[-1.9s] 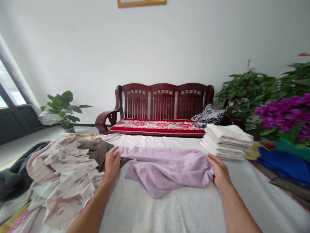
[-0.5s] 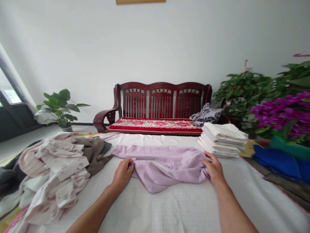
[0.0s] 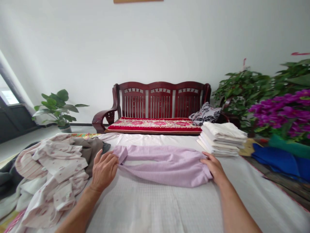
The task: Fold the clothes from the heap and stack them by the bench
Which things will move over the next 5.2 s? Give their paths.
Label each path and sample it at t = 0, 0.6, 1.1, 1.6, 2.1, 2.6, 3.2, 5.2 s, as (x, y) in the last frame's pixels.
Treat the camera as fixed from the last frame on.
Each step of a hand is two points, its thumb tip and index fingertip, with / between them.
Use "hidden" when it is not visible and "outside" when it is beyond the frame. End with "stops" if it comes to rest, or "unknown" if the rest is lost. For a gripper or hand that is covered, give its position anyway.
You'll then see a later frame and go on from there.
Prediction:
lilac ribbed pants: (165, 165) (164, 167) (163, 167) (163, 166) (161, 170) (166, 170) (157, 163) (160, 162)
left hand: (116, 163)/(118, 164) (112, 158)/(115, 158) (118, 154)/(115, 150) (116, 152)/(117, 152) (116, 157)/(115, 153) (130, 176)/(136, 156) (110, 161)/(108, 155) (115, 154)/(112, 150)
right hand: (200, 158)/(201, 153) (201, 160)/(200, 150) (199, 155)/(201, 151) (202, 156)/(202, 148) (202, 158)/(200, 152) (203, 157)/(200, 153) (204, 152)/(203, 152) unknown

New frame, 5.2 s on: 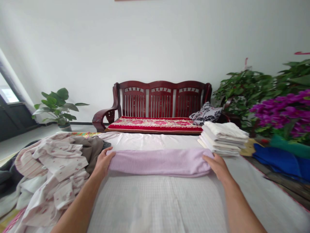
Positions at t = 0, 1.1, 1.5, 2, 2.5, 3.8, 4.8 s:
left hand: (115, 153)/(113, 149) (109, 155)/(108, 149) (107, 169)/(113, 164) (109, 167)/(113, 165) (108, 167)/(113, 166) (137, 179)/(143, 167) (137, 179)/(143, 167)

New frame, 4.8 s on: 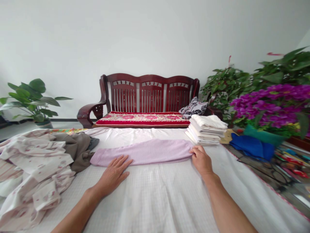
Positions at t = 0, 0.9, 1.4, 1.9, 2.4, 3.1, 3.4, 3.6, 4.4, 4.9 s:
left hand: (128, 171)/(133, 160) (128, 171)/(133, 160) (122, 165)/(126, 157) (95, 156)/(94, 153) (96, 157)/(98, 155) (112, 160)/(116, 154) (113, 161)/(116, 154) (114, 163)/(117, 154) (92, 162)/(91, 156) (101, 159)/(95, 153)
right hand: (195, 154)/(190, 153) (190, 152)/(193, 153) (191, 150)/(195, 148) (165, 158)/(164, 158) (160, 160)/(157, 163) (167, 157)/(162, 159) (169, 160)/(163, 162) (164, 160)/(159, 158) (154, 166)/(150, 158) (146, 163)/(143, 157)

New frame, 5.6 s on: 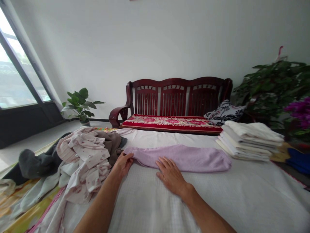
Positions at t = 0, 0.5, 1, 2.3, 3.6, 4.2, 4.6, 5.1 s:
lilac ribbed pants: (177, 158) (176, 157) (185, 158) (180, 158) (171, 154) stops
left hand: (133, 154)/(129, 151) (134, 153)/(131, 152) (152, 153)/(148, 144) unknown
right hand: (157, 172)/(155, 161) (157, 173)/(155, 162) (162, 166)/(160, 157) (223, 154)/(228, 153) (204, 154)/(205, 149) (198, 154)/(197, 148) (190, 157)/(186, 153) (191, 157)/(186, 155)

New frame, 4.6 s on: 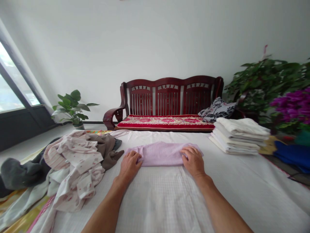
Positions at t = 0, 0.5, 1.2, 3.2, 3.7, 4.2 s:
lilac ribbed pants: (164, 153) (164, 153) (163, 154) (166, 153) (166, 153) (170, 153)
left hand: (142, 160)/(142, 158) (138, 157)/(139, 158) (131, 155)/(131, 153) (136, 153)/(135, 153) (135, 152)/(135, 151) (143, 153)/(140, 143)
right hand: (185, 155)/(181, 152) (186, 155)/(181, 153) (165, 165)/(159, 159) (148, 154)/(142, 148) (150, 159)/(144, 158) (151, 149)/(145, 149)

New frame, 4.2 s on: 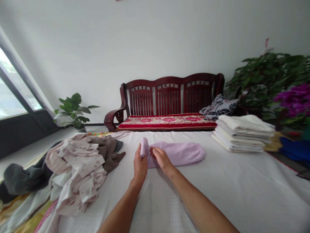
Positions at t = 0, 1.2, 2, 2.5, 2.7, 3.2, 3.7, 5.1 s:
lilac ribbed pants: (172, 153) (176, 153) (177, 152) (177, 152) (177, 152) (175, 154) (175, 155) (186, 151)
left hand: (145, 154)/(141, 144) (154, 158)/(157, 154) (159, 167)/(161, 156) (163, 173)/(165, 159) (162, 173)/(165, 160) (161, 169)/(164, 159) (148, 156)/(146, 150) (173, 149)/(175, 144)
right hand: (153, 149)/(147, 150) (162, 158)/(159, 155) (169, 156)/(170, 151) (168, 157)/(169, 151) (174, 154)/(171, 152) (187, 155)/(188, 149) (189, 155)/(183, 149) (189, 161)/(186, 161)

